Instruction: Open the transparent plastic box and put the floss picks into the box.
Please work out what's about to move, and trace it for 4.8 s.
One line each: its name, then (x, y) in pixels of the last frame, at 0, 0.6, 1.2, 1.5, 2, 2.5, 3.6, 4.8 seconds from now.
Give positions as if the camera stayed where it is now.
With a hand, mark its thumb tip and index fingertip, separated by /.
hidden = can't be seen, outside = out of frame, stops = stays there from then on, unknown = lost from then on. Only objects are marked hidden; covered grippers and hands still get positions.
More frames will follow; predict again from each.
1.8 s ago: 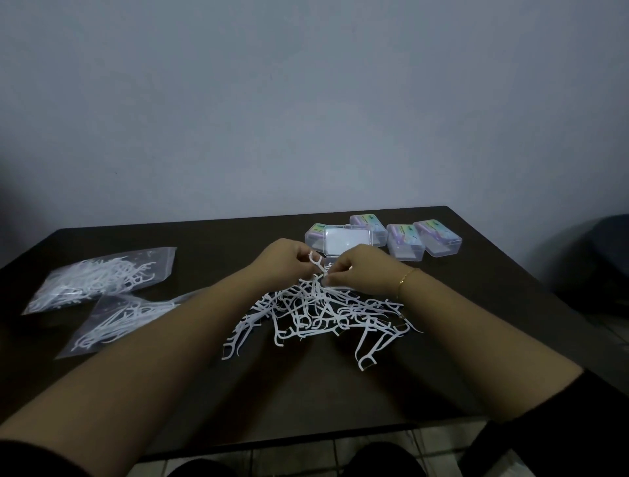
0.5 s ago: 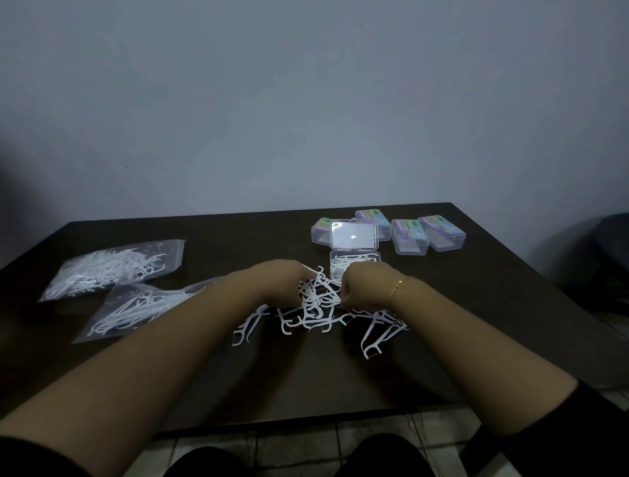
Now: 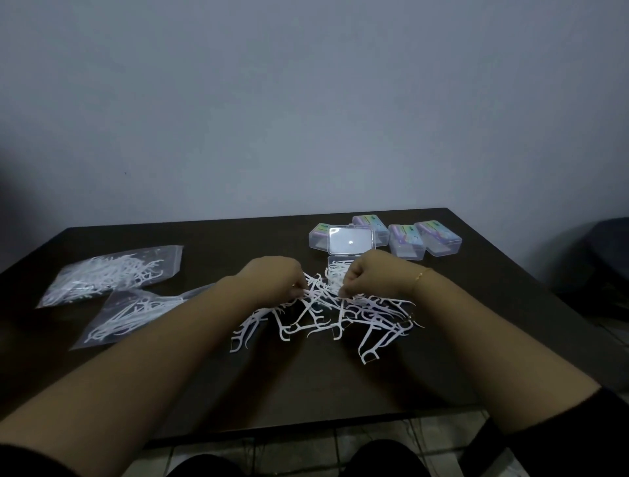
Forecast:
small bunch of white floss picks: (339, 288) (354, 237) (336, 236) (344, 242) (343, 246) (334, 241) (387, 219) (344, 241)
left hand: (305, 291)/(308, 287) (313, 265)/(315, 267) (326, 250)/(326, 258) (335, 250)/(333, 258) (321, 250)/(310, 267) (333, 243)/(326, 256) (350, 245)/(346, 237) (327, 236)/(326, 245)
right hand: (336, 291)/(346, 294) (353, 243)/(359, 253) (346, 245)/(344, 253) (344, 250)/(351, 263) (359, 234)/(356, 237) (333, 243)/(334, 257) (385, 212)/(380, 218) (360, 245)/(358, 237)

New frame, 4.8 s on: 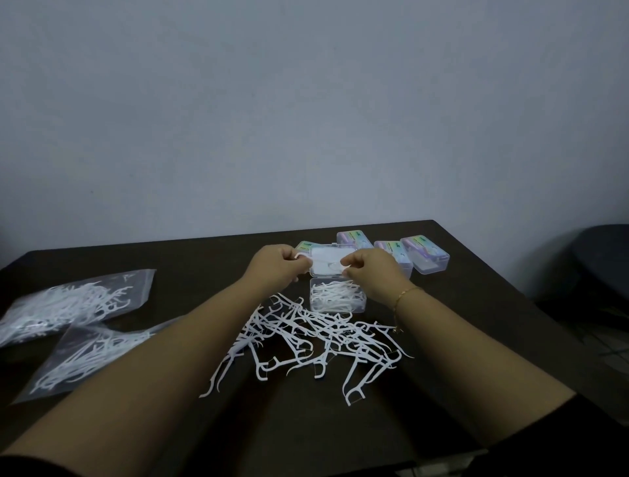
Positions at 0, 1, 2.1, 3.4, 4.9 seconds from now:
small bunch of white floss picks: (326, 263) (334, 279) (332, 280) (338, 285) hidden
left hand: (308, 259)/(307, 268) (327, 277)/(315, 270) (316, 275)/(311, 289) (340, 289)/(342, 283) (343, 352)/(329, 337)
right hand: (343, 267)/(341, 258) (349, 267)/(345, 270) (342, 272)/(340, 270) (343, 274)/(337, 272) (366, 353)/(364, 328)

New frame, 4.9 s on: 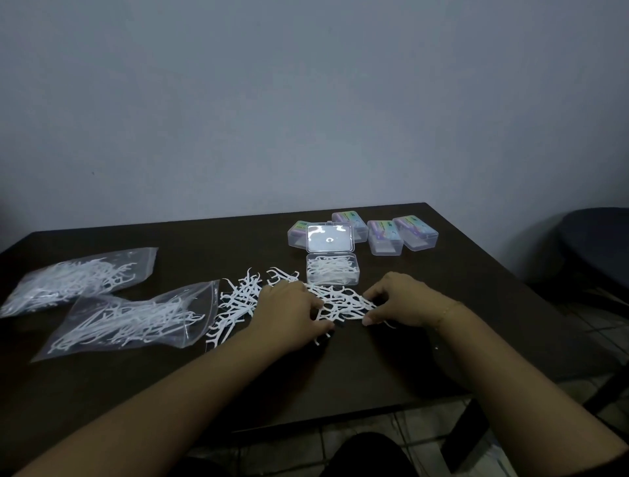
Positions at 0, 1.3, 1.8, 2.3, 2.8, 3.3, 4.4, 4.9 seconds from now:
small bunch of white floss picks: (344, 313) (336, 280) (346, 249) (339, 246) (327, 256) (333, 258) (335, 264) hidden
white floss pick: hidden (370, 297) (373, 260) (354, 258) (369, 269) (383, 281) (400, 297) (381, 272)
left hand: (336, 317)/(324, 306) (301, 275)/(304, 277) (327, 252)/(329, 248) (336, 251)/(331, 246) (315, 254)/(317, 253) (316, 251)/(324, 248) (328, 265)/(323, 264) (332, 265)/(328, 250)
right hand: (358, 319)/(356, 298) (351, 272)/(355, 278) (365, 240)/(366, 248) (345, 235)/(341, 238) (341, 249)/(334, 253) (358, 252)/(353, 256) (375, 280)/(380, 283) (376, 268)/(376, 271)

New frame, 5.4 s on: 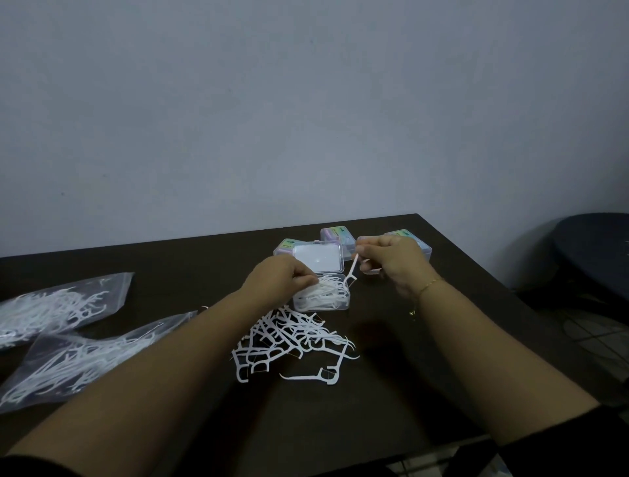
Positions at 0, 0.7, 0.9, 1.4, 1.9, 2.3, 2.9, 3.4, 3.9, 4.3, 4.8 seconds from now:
white floss pick: (352, 269) (320, 276) (318, 280) (315, 284) hidden hidden hidden hidden hidden hidden hidden
left hand: (316, 278)/(316, 275) (301, 288)/(303, 283) (299, 290)/(299, 277) (300, 290)/(298, 277) (313, 282)/(313, 274) (308, 282)/(310, 271) (296, 280)/(290, 297) (305, 294)/(305, 284) (294, 298)/(294, 293) (307, 372)/(299, 328) (285, 342)/(277, 344)
right hand: (360, 245)/(355, 242) (334, 268)/(334, 270) (341, 269)/(335, 276) (328, 286)/(329, 284) (334, 278)/(329, 265) (319, 273)/(315, 265) (328, 274)/(325, 270) (324, 294)/(321, 285) (325, 305)/(326, 303) (335, 362)/(328, 322) (323, 332)/(331, 329)

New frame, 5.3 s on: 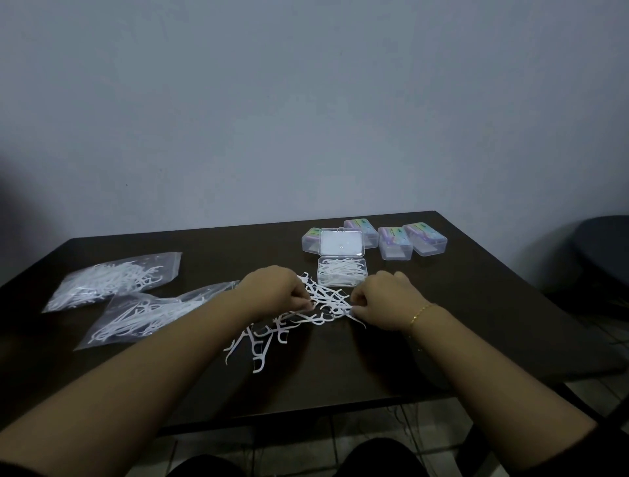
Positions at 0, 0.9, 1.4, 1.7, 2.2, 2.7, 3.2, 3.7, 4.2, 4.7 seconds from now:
white floss pick: hidden hidden (311, 251) (313, 246) (340, 259) hidden hidden hidden hidden hidden
white floss pick: (352, 315) (359, 285) (347, 248) (339, 268) hidden hidden hidden hidden hidden hidden
left hand: (312, 303)/(309, 303) (303, 290)/(301, 292) (306, 253)/(311, 250) (309, 247)/(314, 242) (330, 255)/(335, 252) (331, 262)/(336, 256) (333, 262)/(336, 252) (306, 248)/(313, 249) (313, 249)/(318, 242) (328, 257)/(341, 238)
right hand: (346, 301)/(350, 300) (348, 271)/(351, 283) (354, 246)/(355, 249) (341, 255)/(341, 251) (338, 272)/(350, 272) (344, 268)/(349, 269) (336, 271)/(341, 258) (354, 262)/(352, 260) (357, 260)/(355, 255) (361, 260)/(357, 254)

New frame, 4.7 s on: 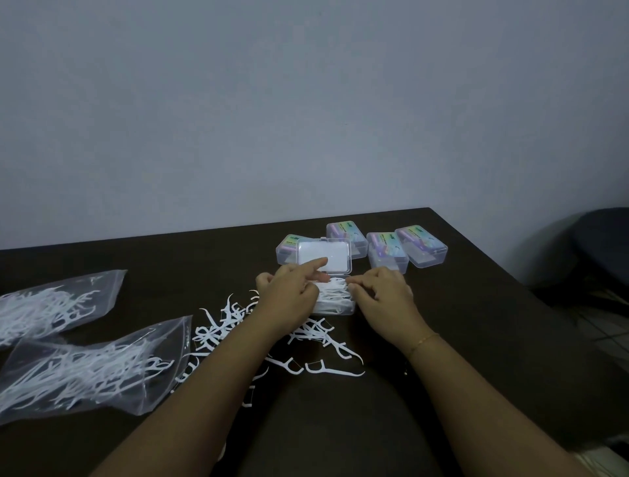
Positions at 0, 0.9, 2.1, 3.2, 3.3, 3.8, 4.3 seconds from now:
left hand: (310, 277)/(326, 251) (306, 267)/(315, 253) (303, 262)/(307, 268) (294, 274)/(301, 261) (293, 275)/(301, 261) (288, 272)/(293, 259) (313, 289)/(294, 248)
right hand: (351, 280)/(345, 271) (347, 281)/(340, 268) (338, 288)/(338, 272) (303, 269)/(297, 261) (305, 269)/(301, 259) (326, 257)/(327, 256) (325, 269)/(322, 269)

